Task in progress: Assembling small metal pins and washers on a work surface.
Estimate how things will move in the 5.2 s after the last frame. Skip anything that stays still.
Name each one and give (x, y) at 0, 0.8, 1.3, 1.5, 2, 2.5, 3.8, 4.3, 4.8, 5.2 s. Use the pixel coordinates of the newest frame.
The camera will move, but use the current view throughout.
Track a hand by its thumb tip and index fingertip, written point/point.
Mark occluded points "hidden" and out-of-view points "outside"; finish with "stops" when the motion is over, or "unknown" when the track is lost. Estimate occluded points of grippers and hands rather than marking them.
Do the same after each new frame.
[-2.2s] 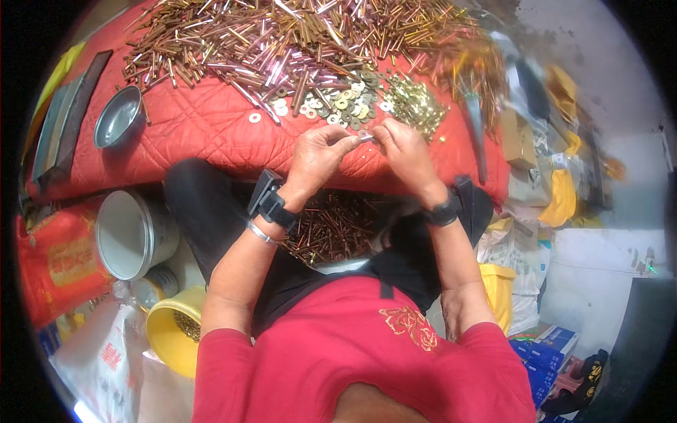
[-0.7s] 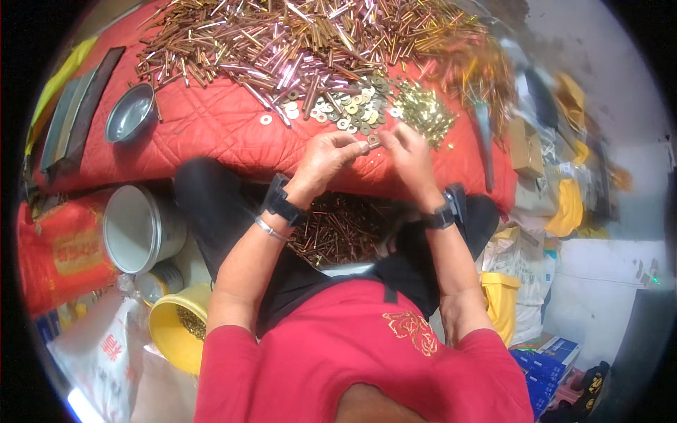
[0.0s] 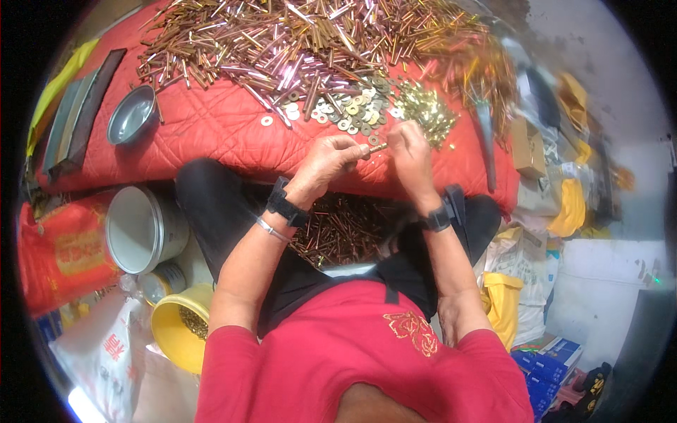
copper sleeve bolt assembly: (373, 149) (367, 155) (371, 152) (372, 163) hidden hidden hidden hidden hidden hidden
bunch of copper tubes: hidden hidden hidden hidden hidden (299, 89) (323, 119) (319, 124) (317, 124) (329, 132)
brass-colored threaded pin: hidden hidden hidden hidden (422, 63) (404, 138) (382, 121) (342, 120) (341, 122) (336, 119)
left hand: (368, 145)/(367, 156) (364, 149)/(363, 161) (364, 153)/(361, 156) (373, 164)/(362, 150) (329, 101)/(304, 96) (310, 92)/(297, 94) (327, 110)/(333, 107) (327, 109)/(332, 103) (325, 109)/(329, 102) (334, 124)/(338, 120)
right hand: (382, 136)/(391, 142) (379, 141)/(381, 118) (380, 137)/(375, 122) (387, 138)/(374, 141) (423, 75)/(421, 72) (407, 138)/(410, 135) (385, 128)/(380, 117) (362, 136)/(358, 125) (359, 134)/(356, 125) (348, 100)/(353, 91)

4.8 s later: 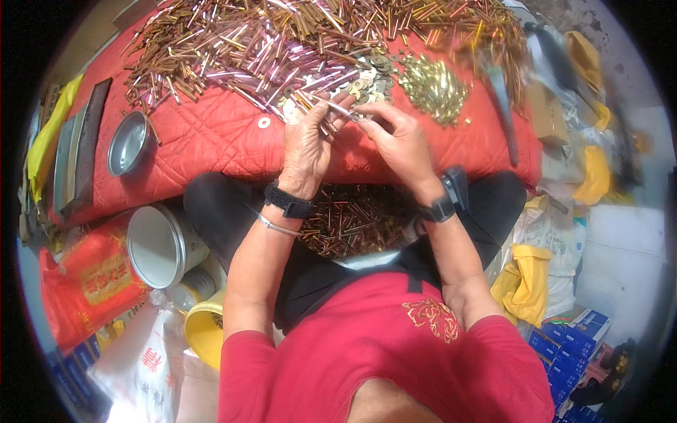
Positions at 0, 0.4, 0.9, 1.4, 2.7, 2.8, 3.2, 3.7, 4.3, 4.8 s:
bunch of copper tubes: (318, 116) (332, 122) (307, 113) (332, 122) (339, 113) (340, 112) (341, 115) (342, 114) (352, 125) (324, 114)
brass-colored threaded pin: (343, 111) (337, 109) (314, 97) (361, 106) (372, 119) (372, 120) (372, 124) (370, 124) (377, 131) hidden
left hand: (323, 100)/(327, 91) (337, 113)/(340, 108) (308, 95)/(323, 102) (351, 111)/(357, 119) (362, 122)/(365, 131) (363, 124)/(365, 132) (364, 124)/(365, 132) (362, 124)/(362, 135) (371, 132)/(369, 137) (339, 108)/(348, 116)
right hand: (364, 122)/(360, 112) (346, 88)/(350, 76) (402, 78)/(398, 74) (380, 97)/(377, 89) (382, 101)/(379, 75) (382, 103)/(380, 76) (381, 108)/(381, 80) (380, 109)/(377, 86) (376, 110)/(367, 99) (412, 48)/(411, 42)

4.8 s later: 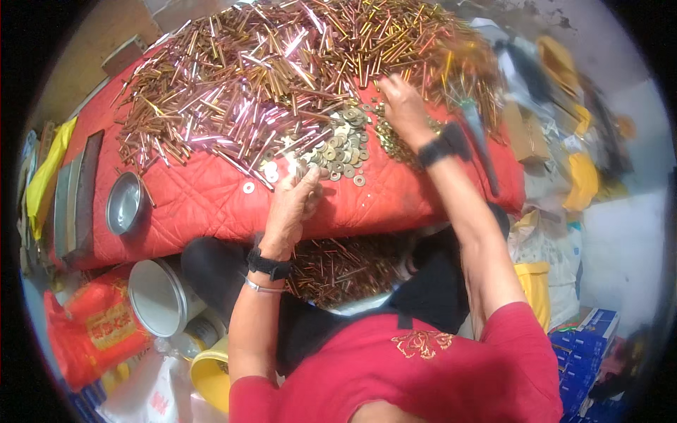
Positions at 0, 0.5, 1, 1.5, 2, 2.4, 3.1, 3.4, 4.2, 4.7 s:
bunch of copper tubes: (304, 178) (290, 190) (327, 198) (316, 185) (313, 187) (324, 195) (309, 180) (311, 183) (317, 185) (319, 183)
brass-colored threaded pin: hidden (378, 52) (383, 161) (365, 178) (361, 178) (360, 182) (333, 179) (318, 180) (347, 170) (356, 178)
left hand: (317, 171)/(327, 176) (286, 164)/(297, 165) (335, 173)/(344, 182) (314, 165)/(323, 162) (321, 167)/(332, 167) (342, 184)/(348, 189) (319, 168)/(325, 167) (313, 169)/(321, 169) (332, 176)/(340, 182) (344, 181)/(347, 186)
right hand: (385, 95)/(383, 90) (379, 67)/(379, 65) (391, 169)/(385, 158) (373, 181)/(372, 177) (373, 181)/(363, 174) (375, 186)/(365, 177) (348, 166)/(342, 164) (369, 143)/(369, 138) (362, 156)/(354, 154) (366, 160)/(367, 168)

